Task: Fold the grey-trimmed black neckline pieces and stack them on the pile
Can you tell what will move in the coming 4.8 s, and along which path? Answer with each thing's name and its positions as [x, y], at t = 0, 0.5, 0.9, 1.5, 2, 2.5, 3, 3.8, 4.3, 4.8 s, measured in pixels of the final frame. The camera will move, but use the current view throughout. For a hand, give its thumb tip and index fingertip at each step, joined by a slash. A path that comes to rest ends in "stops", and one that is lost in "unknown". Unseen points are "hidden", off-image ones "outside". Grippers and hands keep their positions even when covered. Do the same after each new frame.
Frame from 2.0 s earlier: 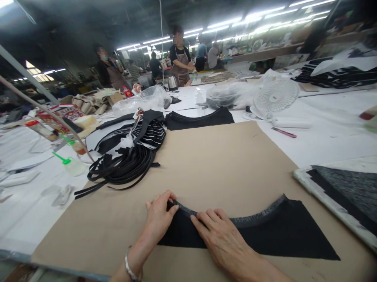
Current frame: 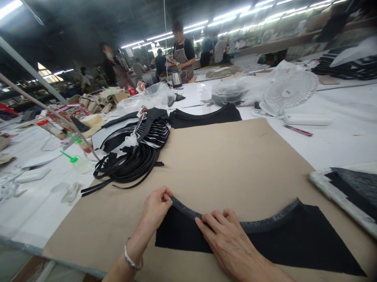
black neckline piece with grey trim: [249, 240] [248, 240] [248, 238] [247, 239] [247, 238] [248, 237] [246, 237] [231, 233] stops
left hand: [170, 202]/[173, 198] [168, 204]/[175, 202] [169, 202]/[173, 201] [169, 202]/[170, 204] [168, 201]/[170, 203] [168, 200]/[171, 203] [163, 205]/[171, 202] [169, 224]/[178, 213] [169, 222]/[175, 223] [169, 222]/[176, 223]
right hand: [208, 235]/[196, 222] [208, 235]/[196, 221] [203, 231]/[197, 224] [205, 231]/[197, 223] [205, 231]/[198, 223] [206, 231]/[197, 221] [207, 233]/[196, 221] [180, 230]/[178, 219] [182, 224]/[179, 224] [185, 224]/[179, 224]

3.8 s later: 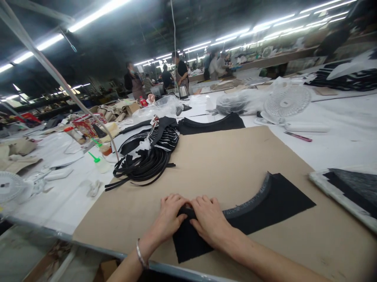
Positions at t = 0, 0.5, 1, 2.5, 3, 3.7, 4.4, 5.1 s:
black neckline piece with grey trim: [239, 222] [237, 221] [237, 222] [236, 222] [235, 223] [233, 222] stops
left hand: [183, 213]/[191, 205] [183, 213]/[188, 213] [183, 212]/[189, 213] [170, 209]/[181, 205] [166, 213]/[181, 211] [160, 214]/[175, 210] [159, 226]/[176, 218] [159, 226]/[175, 219]
right hand: [193, 219]/[191, 210] [195, 215]/[192, 214] [197, 215]/[192, 215] [188, 219]/[184, 213] [189, 219]/[183, 215] [195, 226]/[180, 214] [193, 230]/[177, 216] [189, 222]/[175, 211]

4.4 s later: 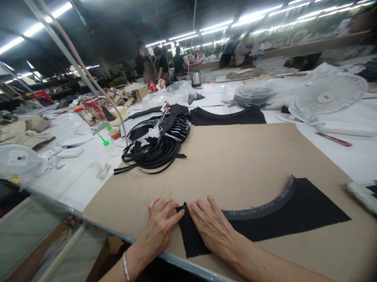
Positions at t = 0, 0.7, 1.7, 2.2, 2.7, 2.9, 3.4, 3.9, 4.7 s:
black neckline piece with grey trim: [251, 227] [252, 225] [242, 225] [242, 227] [243, 227] [243, 227] [244, 228] [233, 233] [236, 236]
left hand: [169, 217]/[186, 212] [168, 218]/[186, 213] [195, 216]/[201, 210] [198, 216]/[206, 218] [199, 230]/[211, 219] [194, 236]/[210, 222] [183, 227]/[197, 214] [203, 218]/[209, 210] [213, 223]/[225, 224]
right hand: [205, 228]/[189, 211] [201, 218]/[186, 205] [215, 224]/[215, 216] [216, 220]/[213, 219] [218, 224]/[218, 227] [219, 227]/[217, 228] [220, 228]/[218, 229] [228, 232]/[227, 221] [235, 227]/[229, 227]

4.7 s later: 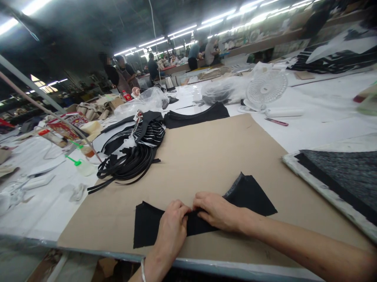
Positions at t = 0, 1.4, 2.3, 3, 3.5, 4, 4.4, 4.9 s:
black neckline piece with grey trim: [201, 221] [201, 224] [201, 222] [206, 221] [198, 227] stops
left hand: [183, 215]/[193, 214] [183, 234]/[190, 215] [185, 214]/[190, 204] [204, 233]/[209, 216] [201, 222]/[207, 212] [205, 219]/[217, 218] [209, 232]/[217, 218] [209, 232]/[217, 218]
right hand: [201, 213]/[196, 215] [206, 219]/[200, 219] [211, 212]/[206, 210] [218, 213]/[217, 216] [219, 225]/[216, 215] [224, 218]/[222, 220] [226, 218]/[227, 224] [233, 224]/[231, 218]

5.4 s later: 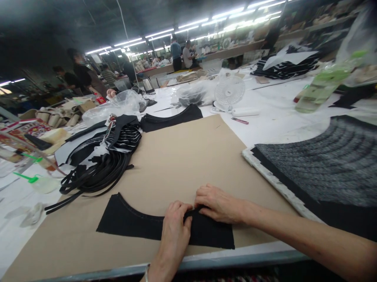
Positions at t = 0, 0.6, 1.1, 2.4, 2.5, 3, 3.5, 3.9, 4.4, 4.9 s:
black neckline piece with grey trim: [166, 228] [163, 235] stops
left hand: [186, 217]/[195, 210] [187, 237]/[197, 220] [190, 221]/[191, 208] [200, 222]/[209, 206] [201, 223]/[209, 206] [202, 220]/[212, 204] [205, 219]/[215, 205] [205, 218]/[217, 203] [207, 217]/[219, 203] [206, 229]/[212, 212]
right hand: [202, 211]/[198, 212] [206, 212]/[203, 216] [208, 212]/[201, 210] [217, 204]/[214, 206] [218, 205]/[214, 207] [223, 202]/[218, 203] [223, 203]/[218, 203] [229, 203]/[220, 204] [233, 203]/[218, 202] [224, 211]/[210, 205]

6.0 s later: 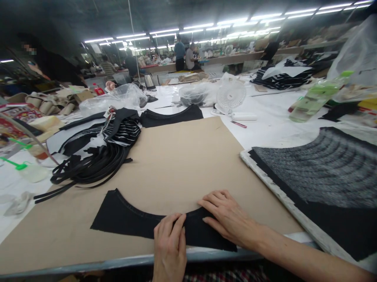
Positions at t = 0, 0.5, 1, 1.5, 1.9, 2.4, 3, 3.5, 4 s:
black neckline piece with grey trim: [161, 227] [165, 233] [174, 251] [174, 256] [172, 253] [172, 254] [170, 255] stops
left hand: [178, 226]/[183, 214] [180, 247]/[182, 251] [179, 261]/[187, 247] [187, 245]/[178, 226] [184, 242]/[172, 228] [184, 246]/[172, 238] [185, 248]/[174, 245] [184, 247]/[175, 245] [183, 243]/[174, 240]
right hand: [206, 218]/[199, 209] [202, 224]/[204, 225] [200, 253]/[205, 248] [200, 252]/[204, 255] [200, 244]/[193, 243] [198, 242]/[200, 254] [200, 246]/[195, 254] [197, 251]/[194, 261] [197, 241]/[199, 252]

